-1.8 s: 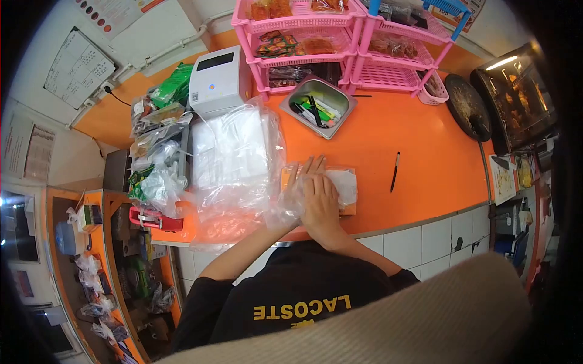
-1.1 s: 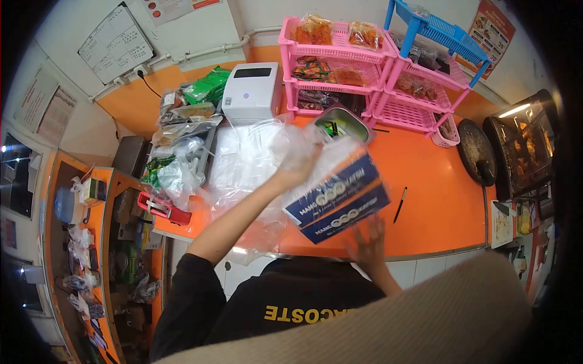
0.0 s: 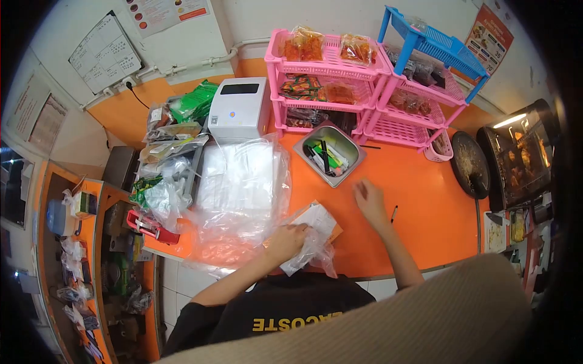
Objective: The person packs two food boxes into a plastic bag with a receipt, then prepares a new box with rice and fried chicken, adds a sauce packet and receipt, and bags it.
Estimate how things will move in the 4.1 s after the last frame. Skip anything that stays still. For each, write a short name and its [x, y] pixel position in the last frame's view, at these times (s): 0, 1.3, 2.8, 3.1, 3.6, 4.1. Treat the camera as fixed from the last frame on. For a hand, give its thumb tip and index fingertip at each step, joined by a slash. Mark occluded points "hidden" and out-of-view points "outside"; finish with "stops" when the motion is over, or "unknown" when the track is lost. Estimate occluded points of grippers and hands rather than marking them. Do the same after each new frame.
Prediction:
left hand: [303, 237]/[308, 232] [298, 249]/[304, 240] [299, 243]/[296, 239] [300, 250]/[298, 241] [298, 256]/[303, 246] [300, 250]/[305, 241]
right hand: [354, 189]/[353, 191] [321, 247]/[322, 241] [307, 250]/[308, 247] [310, 244]/[310, 240] [311, 244]/[310, 239] [327, 237]/[328, 231]

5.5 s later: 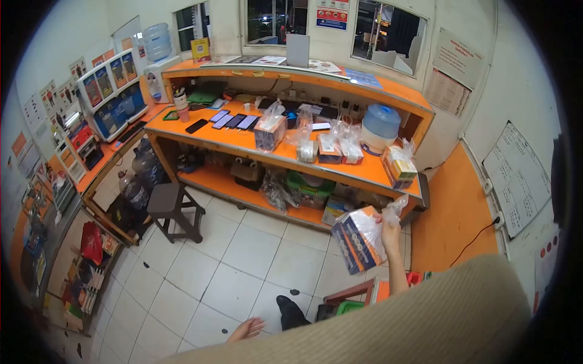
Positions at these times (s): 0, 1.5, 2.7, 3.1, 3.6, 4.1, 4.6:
left hand: [251, 318]/[259, 319] outside unknown
right hand: [385, 213]/[378, 218] outside unknown

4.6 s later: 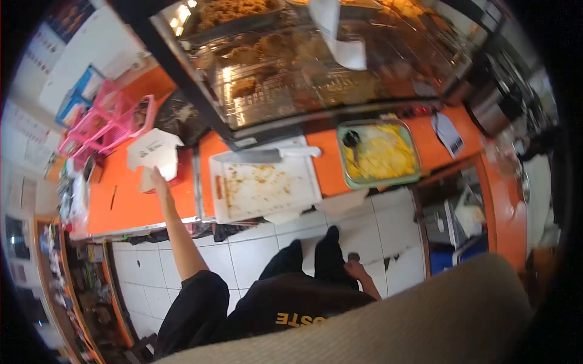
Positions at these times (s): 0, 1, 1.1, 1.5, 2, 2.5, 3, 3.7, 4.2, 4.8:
red and white takeout box: [157, 159] [158, 173] [158, 173] [158, 173] [158, 173] [158, 173] [158, 173] [158, 173] hidden hidden
rice cooker lid: [510, 81] [510, 81] [510, 81] [510, 81] [510, 81] [510, 81] [520, 82] [530, 79] [530, 108] hidden
left hand: [151, 169]/[151, 172] [410, 171]/[415, 162] [425, 196]/[434, 186] [426, 239]/[434, 225] [441, 178]/[438, 170] [493, 182]/[497, 180] [518, 112]/[522, 113] unknown
right hand: [344, 265]/[345, 266] [433, 250]/[431, 243] [438, 246]/[435, 236] [437, 208]/[422, 193] [459, 146]/[437, 130] [511, 134]/[504, 124] [532, 136]/[530, 133] [526, 105]/[522, 100] [545, 198]/[537, 186] [469, 226]/[472, 232]

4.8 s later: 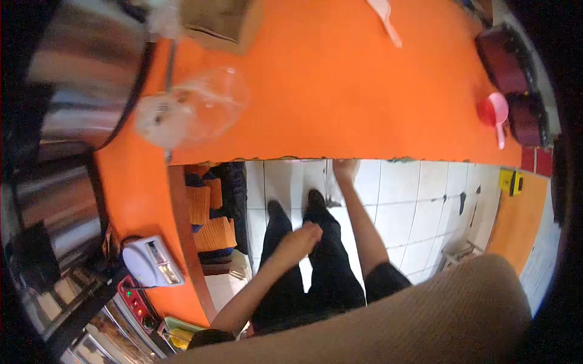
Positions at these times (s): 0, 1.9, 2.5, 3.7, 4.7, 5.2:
white plastic-wrapped pack: hidden [381, 145] [390, 147] [399, 153] stops
gray cooler lid: hidden [347, 150] [347, 150] [347, 150] [258, 156] [246, 158]
pack of printed rice wrappers: hidden [367, 149] [367, 149] [352, 146] [335, 165] [416, 150]
left hand: [318, 234]/[315, 234] [343, 134]/[343, 126] [375, 124]/[370, 113] [350, 157]/[357, 148] [236, 156]/[208, 163] [223, 160]/[202, 159]
right hand: [332, 151]/[348, 140] [415, 152]/[413, 150] [415, 158]/[421, 155] [412, 174]/[412, 168] [365, 175]/[365, 174] [472, 204]/[471, 193]

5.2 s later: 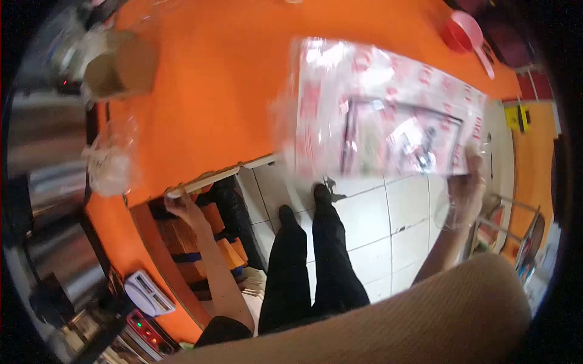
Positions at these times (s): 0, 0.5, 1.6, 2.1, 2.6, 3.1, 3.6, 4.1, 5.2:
gray cooler lid: [208, 180] [256, 164] hidden hidden hidden hidden hidden hidden hidden
pack of printed rice wrappers: [383, 114] [367, 73] hidden hidden hidden hidden hidden hidden hidden
left hand: [184, 189]/[167, 193] [251, 237]/[237, 231] outside outside outside outside outside outside outside
right hand: [475, 159]/[470, 145] [290, 160]/[294, 150] outside outside outside outside outside outside outside

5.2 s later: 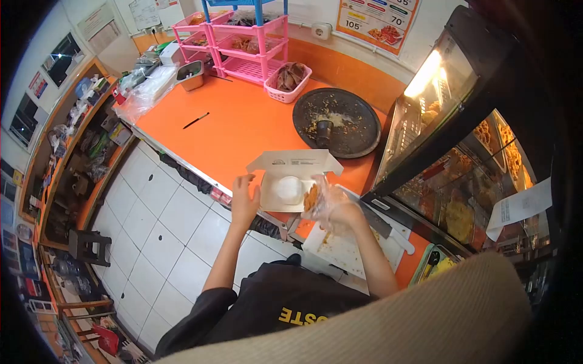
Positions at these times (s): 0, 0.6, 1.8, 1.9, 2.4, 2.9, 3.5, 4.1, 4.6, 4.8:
pale golden fried chicken piece: hidden hidden hidden hidden hidden hidden [438, 191] [390, 206] [277, 183] [277, 183]
sliding glass warmer door: [451, 182] [451, 182] [500, 215] [504, 219] [515, 230] hidden hidden hidden hidden hidden
left hand: [260, 187]/[255, 179] [265, 198]/[265, 192] [256, 192]/[254, 190] [253, 196]/[252, 195] [241, 198]/[240, 198] [251, 195]/[251, 194] [244, 202]/[244, 201] [254, 195]/[256, 190] [261, 188]/[265, 183] [269, 193]/[265, 182]
right hand: [310, 217]/[315, 185] [354, 221]/[354, 212] [469, 200]/[470, 215] [471, 205]/[468, 219] [457, 169]/[464, 173] [450, 191]/[455, 192] [435, 196]/[442, 182] [390, 214]/[394, 195] [293, 195]/[292, 180] [302, 195]/[303, 188]

